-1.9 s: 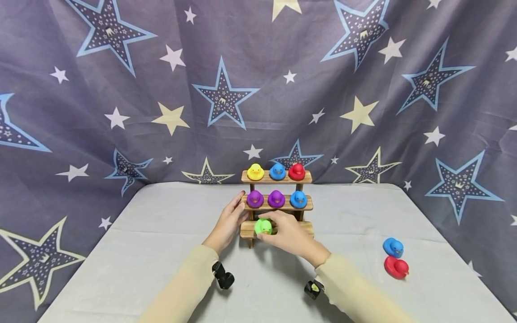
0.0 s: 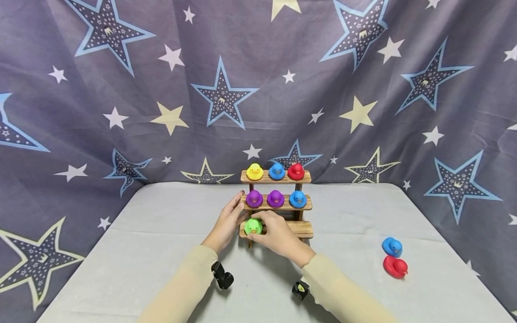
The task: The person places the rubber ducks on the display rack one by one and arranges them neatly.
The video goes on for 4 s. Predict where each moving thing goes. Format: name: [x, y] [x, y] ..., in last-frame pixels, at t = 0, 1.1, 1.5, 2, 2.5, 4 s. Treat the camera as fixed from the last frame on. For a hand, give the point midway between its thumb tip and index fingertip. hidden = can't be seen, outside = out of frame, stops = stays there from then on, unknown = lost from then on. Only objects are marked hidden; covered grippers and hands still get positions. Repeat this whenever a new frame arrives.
right hand: [245, 225] [263, 229] [280, 229] [307, 223] [338, 221] [378, 239]

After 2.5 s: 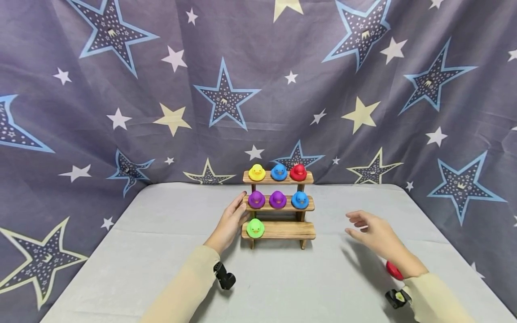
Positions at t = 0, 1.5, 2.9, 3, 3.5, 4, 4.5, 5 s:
blue rubber duck: hidden [395, 245] [396, 241] [396, 241] [393, 237] [381, 234] [360, 232] [337, 230]
right hand: [340, 222] [381, 240] [382, 238] [381, 237] [378, 233] [366, 230] [345, 228] [322, 227]

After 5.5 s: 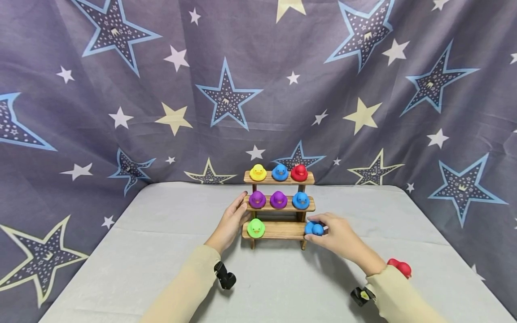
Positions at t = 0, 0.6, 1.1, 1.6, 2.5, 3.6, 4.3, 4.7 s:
blue rubber duck: [315, 230] [291, 231] [281, 229] stops
right hand: [301, 226] [279, 228] [269, 226] [267, 225] [266, 226] [270, 229] [286, 229] [300, 229]

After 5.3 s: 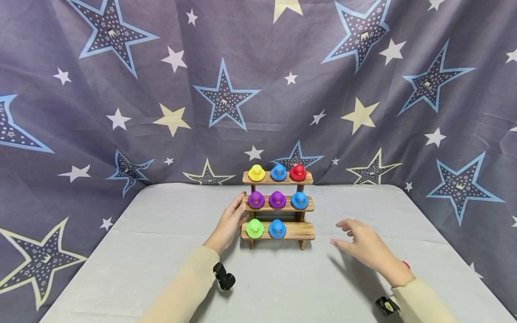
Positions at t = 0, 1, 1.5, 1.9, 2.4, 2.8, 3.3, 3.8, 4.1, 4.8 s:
red rubber duck: [406, 265] [406, 265] [397, 266] [397, 267] [396, 266] [397, 266] [394, 262] [384, 257] [370, 251] [338, 237]
right hand: [328, 231] [370, 249] [382, 262] [384, 268] [384, 268] [384, 267] [381, 262] [371, 258] [357, 251] [326, 236]

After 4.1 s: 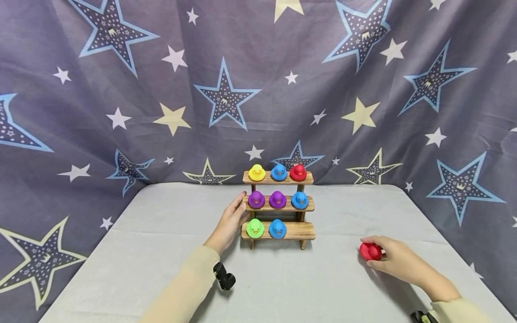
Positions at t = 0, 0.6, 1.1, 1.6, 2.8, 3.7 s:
red rubber duck: [371, 251] [339, 238] [317, 232] [305, 229] [301, 229] hidden
right hand: [357, 251] [326, 236] [307, 229] [295, 226] [292, 227] unknown

